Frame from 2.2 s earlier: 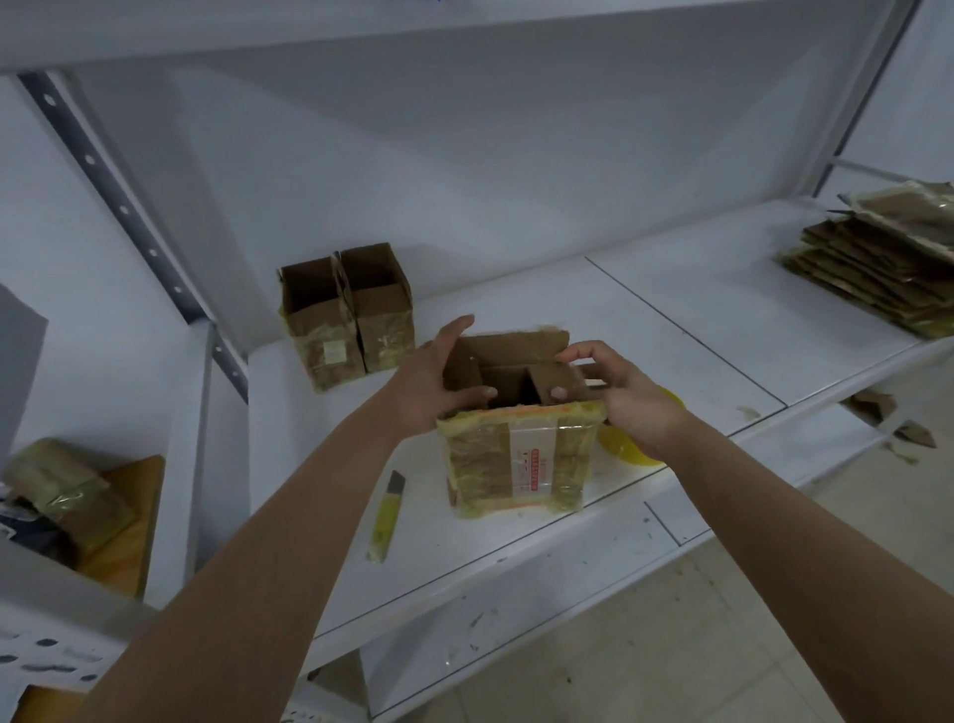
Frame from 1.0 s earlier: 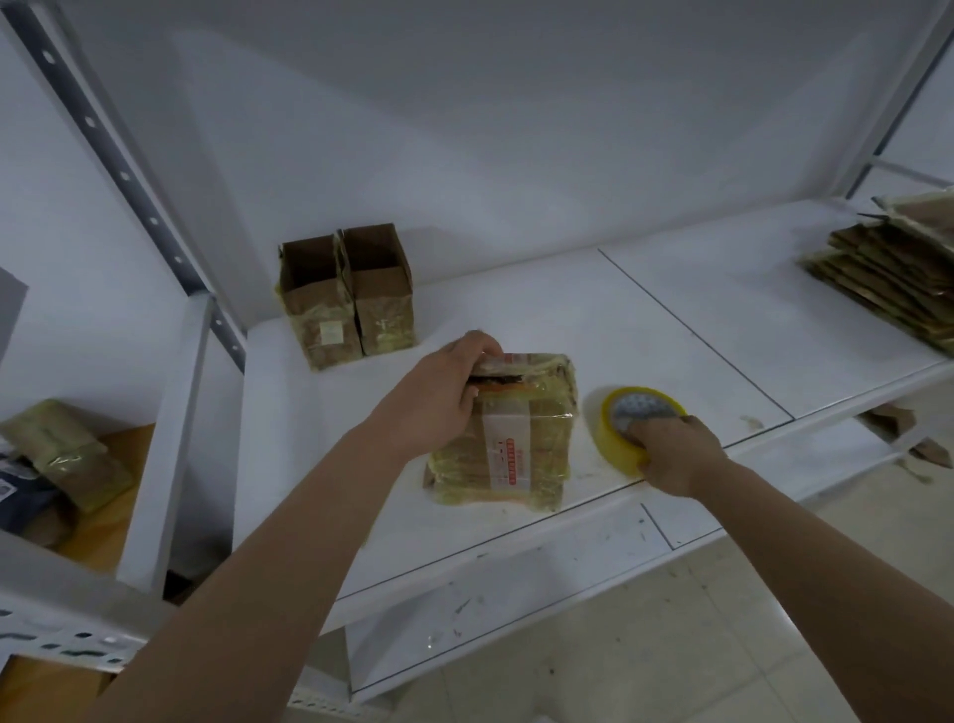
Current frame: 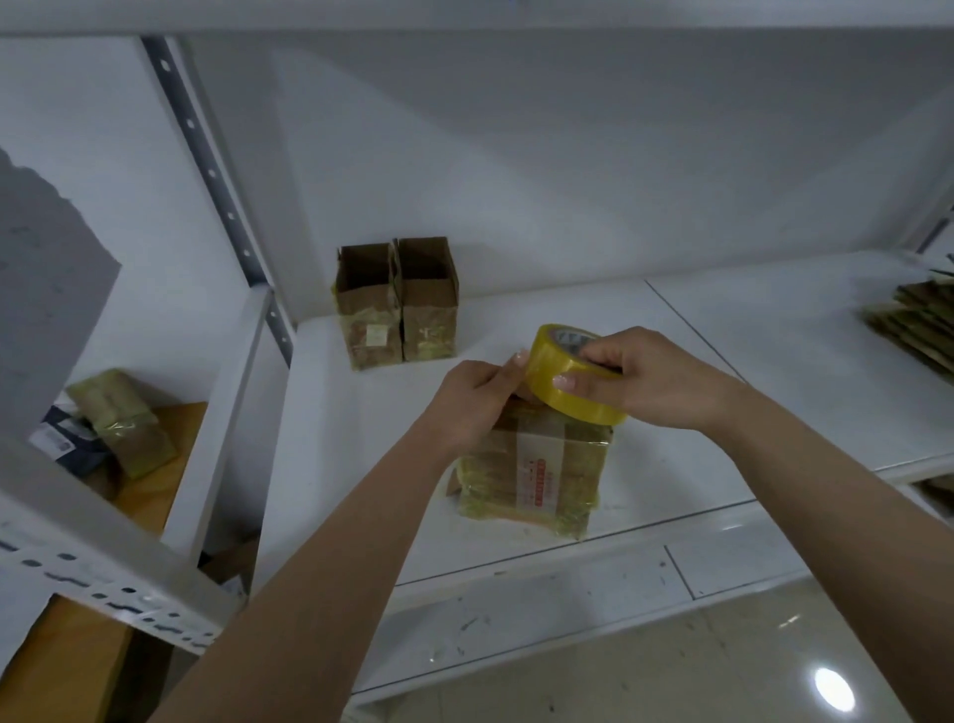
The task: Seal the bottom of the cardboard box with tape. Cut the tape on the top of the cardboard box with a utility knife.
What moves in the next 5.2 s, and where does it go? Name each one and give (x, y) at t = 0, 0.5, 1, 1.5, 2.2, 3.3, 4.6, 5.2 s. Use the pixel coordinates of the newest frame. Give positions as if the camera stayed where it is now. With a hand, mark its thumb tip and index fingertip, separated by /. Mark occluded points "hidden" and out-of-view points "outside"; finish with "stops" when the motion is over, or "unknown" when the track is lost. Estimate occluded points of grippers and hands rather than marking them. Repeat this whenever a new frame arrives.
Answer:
yellow roll of packing tape: (577, 373) (590, 366) (593, 371) (597, 389) (576, 393) (689, 416) (665, 497) (666, 503)
yellow utility knife: (399, 504) (399, 504) (399, 504) (399, 504) (399, 504) (399, 504) (390, 429) (635, 389)
left hand: (525, 349)/(544, 397) (501, 356)/(514, 390) (497, 343)/(492, 375) (444, 349)/(450, 372) (472, 399)/(480, 439) (551, 457)/(547, 362) (377, 441)/(378, 445) (614, 375)/(610, 421)
right hand: (550, 380)/(601, 393) (555, 373)/(580, 365) (598, 335)/(584, 357) (560, 336)/(577, 367) (532, 319)/(552, 352) (602, 341)/(668, 385) (618, 424)/(639, 454) (644, 452)/(641, 455)

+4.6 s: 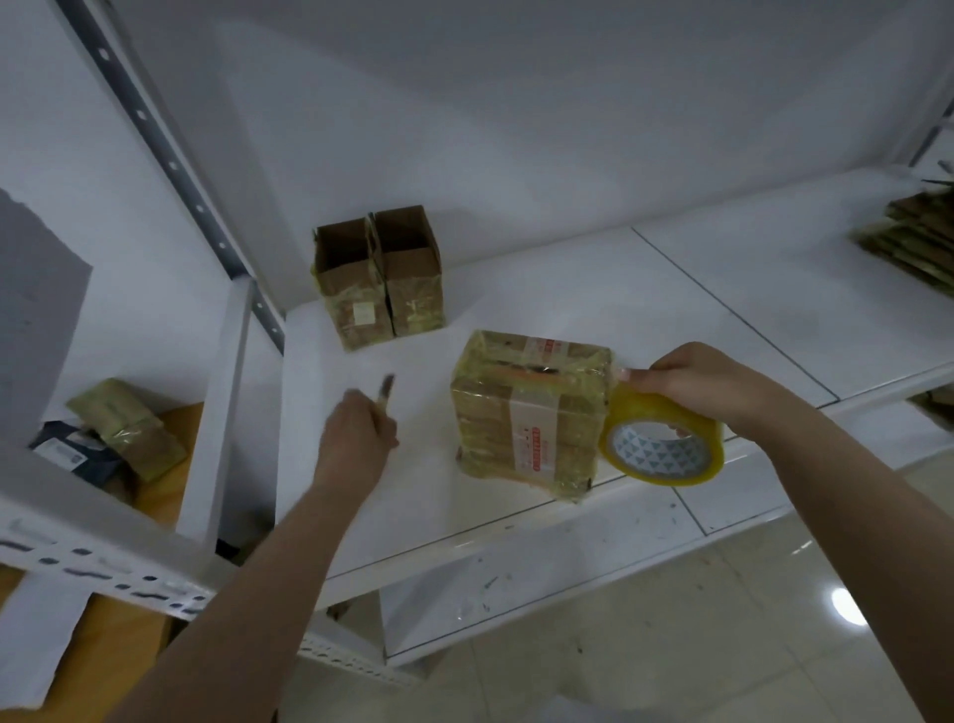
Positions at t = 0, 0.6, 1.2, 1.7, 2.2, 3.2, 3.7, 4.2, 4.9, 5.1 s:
small taped cardboard box with red-printed label: (531, 413) (535, 423) (548, 428) (553, 419) (552, 404) (498, 410) stops
yellow roll of packing tape: (662, 435) (664, 440) (731, 455) (721, 469) (714, 467) (627, 419) (638, 395) (652, 410) (600, 461) (598, 466)
yellow utility knife: (382, 400) (617, 329) (649, 383) (628, 317) (651, 339) (548, 337) (460, 353) (394, 410) (392, 340) (549, 321)
left hand: (376, 416)/(377, 420) (600, 322)/(600, 368) (631, 373)/(602, 404) (623, 341)/(600, 360) (630, 381)/(613, 352) (606, 344)/(555, 359) (482, 332)/(465, 375) (411, 389)/(416, 431) (395, 334)/(408, 375) (542, 314)/(542, 378)
right hand: (609, 371)/(634, 398) (636, 394)/(635, 398) (663, 388)/(656, 400) (663, 395)/(655, 407) (654, 404)/(648, 414) (583, 359)/(561, 362) (615, 319)/(585, 334) (574, 376)/(587, 372) (532, 412)/(545, 415) (549, 417)/(543, 420)

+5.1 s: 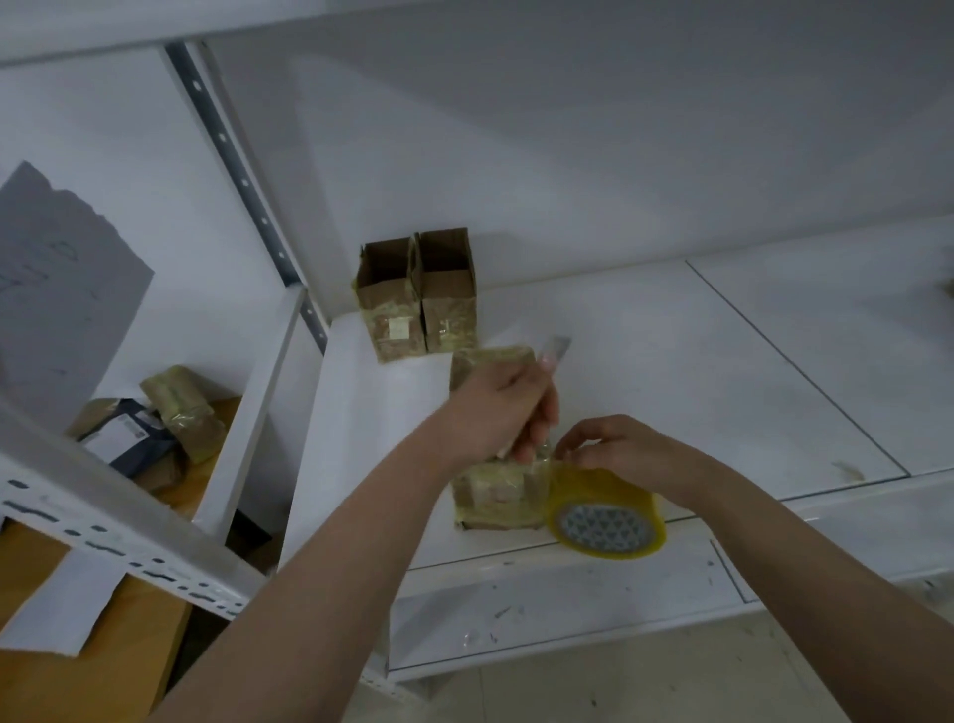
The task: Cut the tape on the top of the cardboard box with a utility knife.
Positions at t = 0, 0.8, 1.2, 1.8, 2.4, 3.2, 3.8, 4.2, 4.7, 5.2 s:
small taped cardboard box with red-printed label: (501, 447) (499, 443) (502, 440) (486, 427) (489, 442) (494, 423) stops
yellow roll of packing tape: (605, 514) (679, 512) (680, 515) (697, 517) (682, 477) (661, 446) (628, 434) (613, 415) (643, 439) (592, 481)
yellow utility knife: (546, 362) (576, 437) (578, 443) (547, 386) (519, 401) (510, 414) (499, 344) (464, 335) (366, 402) (423, 453)
left hand: (552, 351)/(548, 417) (585, 430)/(549, 469) (577, 441)/(545, 464) (534, 418)/(533, 384) (516, 420)/(513, 394) (510, 418)/(526, 362) (558, 328)/(539, 361) (509, 331)/(473, 372) (405, 389)/(385, 435) (436, 432)/(452, 474)
right hand: (559, 455)/(552, 457) (606, 443)/(597, 460) (609, 427)/(629, 469) (633, 443)/(635, 463) (632, 399)/(626, 418) (620, 368)/(606, 379) (577, 345)/(558, 355) (598, 343)/(571, 356) (553, 381)/(580, 388) (525, 423)/(548, 430)

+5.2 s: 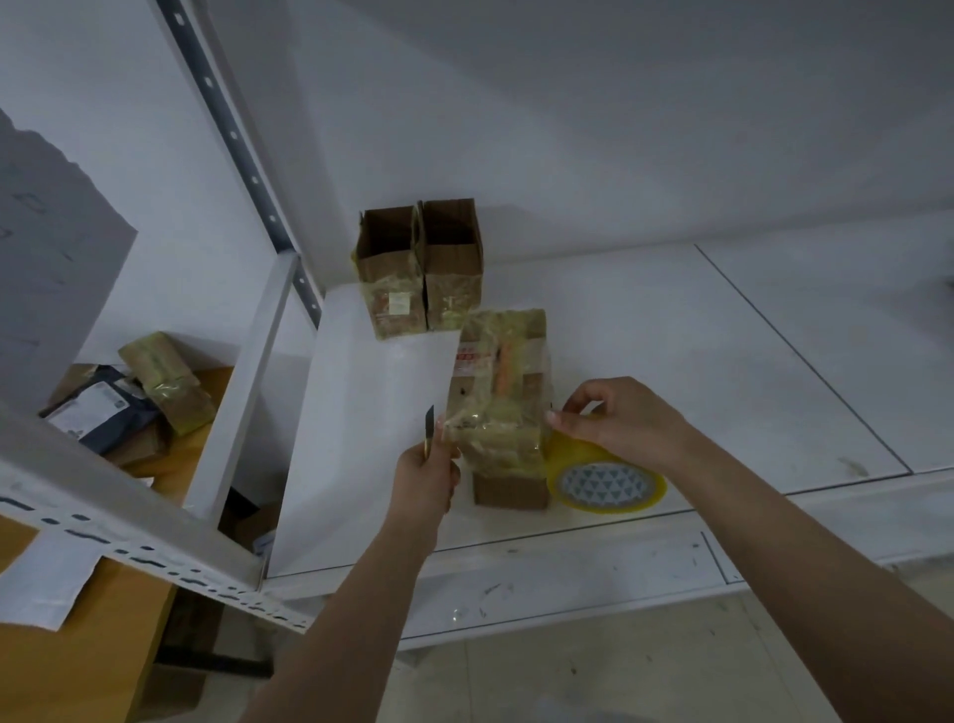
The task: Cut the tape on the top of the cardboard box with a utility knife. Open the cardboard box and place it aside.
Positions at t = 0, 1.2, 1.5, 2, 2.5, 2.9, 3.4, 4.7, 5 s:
small taped cardboard box with red-printed label: (501, 407) (527, 411) (542, 414) (571, 417) (570, 417) (588, 420) (588, 420) (504, 403) (500, 407)
yellow roll of packing tape: (605, 473) (659, 495) (670, 486) (704, 496) (711, 529) (715, 479) (681, 405) (663, 455) (663, 455)
yellow utility knife: (428, 437) (561, 355) (592, 402) (632, 432) (611, 377) (558, 359) (624, 385) hidden (397, 465)
left hand: (441, 415)/(457, 460) (556, 344)/(548, 396) (582, 390)/(555, 434) (615, 416)/(579, 438) (586, 413)/(574, 396) (612, 370)/(553, 357) (662, 387)/(657, 417) (513, 413)/(511, 381) (513, 419)/(516, 402)
right hand: (538, 411)/(560, 418) (578, 438)/(595, 437) (612, 426)/(599, 431) (642, 408)/(647, 438) (654, 449)/(656, 465) (671, 384)/(652, 385) (674, 348)/(651, 351) (541, 413)/(555, 368) (537, 426)/(553, 389)

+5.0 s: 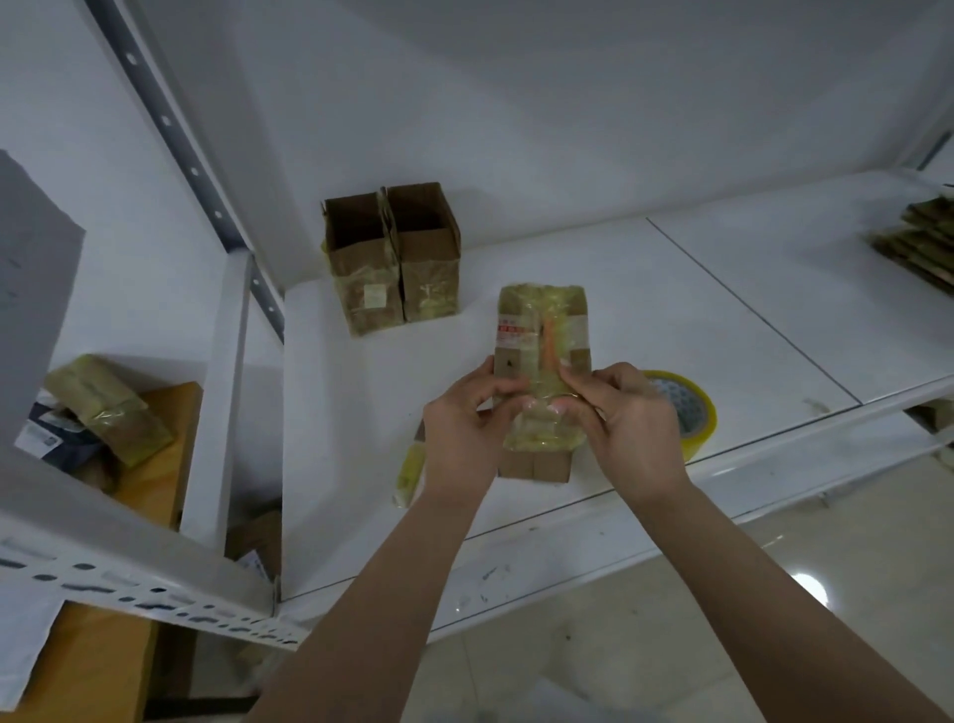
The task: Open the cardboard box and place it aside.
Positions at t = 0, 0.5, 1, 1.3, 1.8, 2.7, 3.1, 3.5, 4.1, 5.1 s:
small taped cardboard box with red-printed label: (540, 382) (542, 384) (543, 413) (558, 421) (611, 436) (610, 394) (620, 315) (633, 300) (611, 313) (611, 356)
left hand: (526, 398)/(530, 380) (513, 402)/(527, 377) (523, 349)/(539, 326) (505, 329)/(523, 337) (515, 325)/(549, 334) (491, 276)/(494, 277) (525, 289)/(548, 266) (599, 287)/(600, 244) (506, 266)/(531, 249) (551, 282)/(518, 255)
right hand: (555, 401)/(562, 364) (572, 405)/(572, 368) (593, 376)/(591, 344) (607, 348)/(588, 341) (648, 321)/(591, 324) (614, 403)/(619, 302) (673, 260)/(621, 274) (623, 300)/(627, 256) (619, 310)/(627, 257) (633, 311)/(627, 285)

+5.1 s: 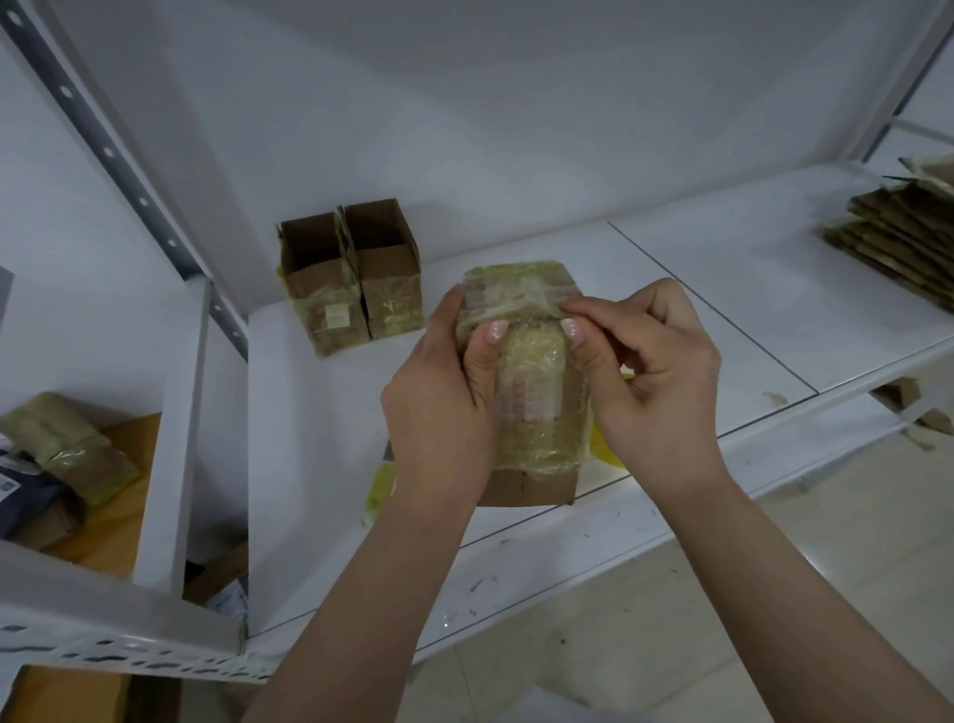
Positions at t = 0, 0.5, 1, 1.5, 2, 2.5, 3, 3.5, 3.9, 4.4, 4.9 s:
small taped cardboard box with red-printed label: (525, 382) (523, 391) (519, 390) (487, 369) (507, 387) (499, 410) (491, 399) (510, 303) (461, 257) (450, 251) (450, 251)
left hand: (483, 304)/(460, 274) (511, 361)/(503, 316) (511, 367)/(509, 342) (431, 280)/(445, 278) (431, 266)/(436, 275) (502, 385)/(477, 395) (443, 392)/(436, 409) (388, 296)/(378, 301) (358, 331)/(336, 319) (393, 305)/(381, 300) (557, 347)/(553, 334)
right hand: (572, 324)/(566, 299) (551, 344)/(541, 321) (541, 354)/(530, 331) (525, 493)/(545, 296) (517, 389)/(546, 318) (513, 343)/(551, 356) (542, 395)/(555, 405) (553, 292)/(558, 299) (490, 236)/(495, 249) (477, 215)/(493, 235) (617, 316)/(627, 309)

